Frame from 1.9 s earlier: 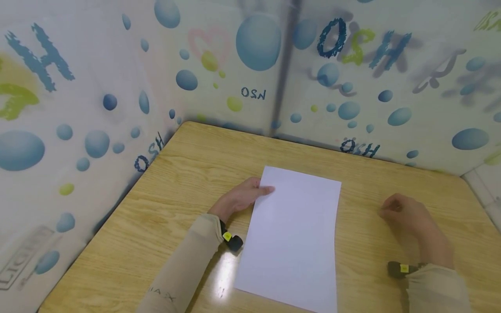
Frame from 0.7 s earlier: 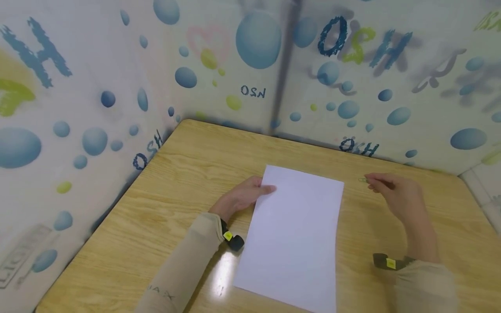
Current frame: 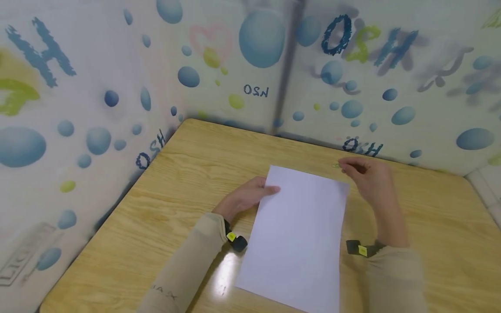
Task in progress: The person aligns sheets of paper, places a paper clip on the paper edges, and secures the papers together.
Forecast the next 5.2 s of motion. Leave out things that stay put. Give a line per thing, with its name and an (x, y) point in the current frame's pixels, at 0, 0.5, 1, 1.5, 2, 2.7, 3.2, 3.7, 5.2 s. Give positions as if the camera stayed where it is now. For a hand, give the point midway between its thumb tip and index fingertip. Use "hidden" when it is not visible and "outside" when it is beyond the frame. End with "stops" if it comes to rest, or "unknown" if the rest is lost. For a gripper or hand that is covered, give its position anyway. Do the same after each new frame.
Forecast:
small green paper clip: (339, 164) (330, 165) (326, 164) (306, 161) (285, 163) (280, 164) stops
left hand: (277, 191) (278, 190) (277, 190) (277, 190) (277, 190) (276, 189) (275, 188) (274, 181) (274, 180)
right hand: (338, 164) (332, 163) (325, 158) (303, 157) (282, 159) (277, 163) stops

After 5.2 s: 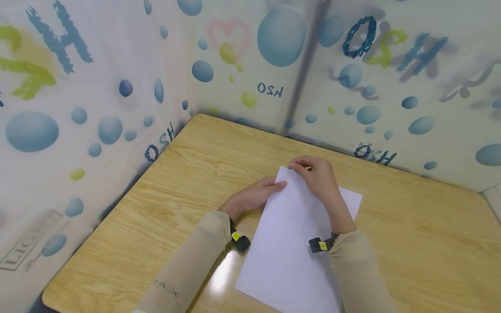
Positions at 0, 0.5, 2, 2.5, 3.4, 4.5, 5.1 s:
right hand: (286, 165) (286, 164) (289, 166) (289, 168) (288, 170) (286, 171) (326, 185)

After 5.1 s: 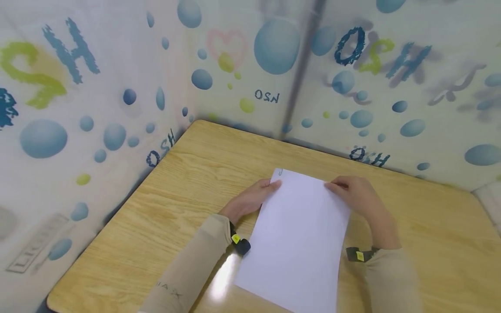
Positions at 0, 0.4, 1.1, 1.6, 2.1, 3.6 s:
left hand: (280, 186) (280, 185) (279, 195) (277, 196) (276, 196) (272, 193)
right hand: (322, 186) (340, 196) (338, 203) (337, 208) (340, 209) (342, 211)

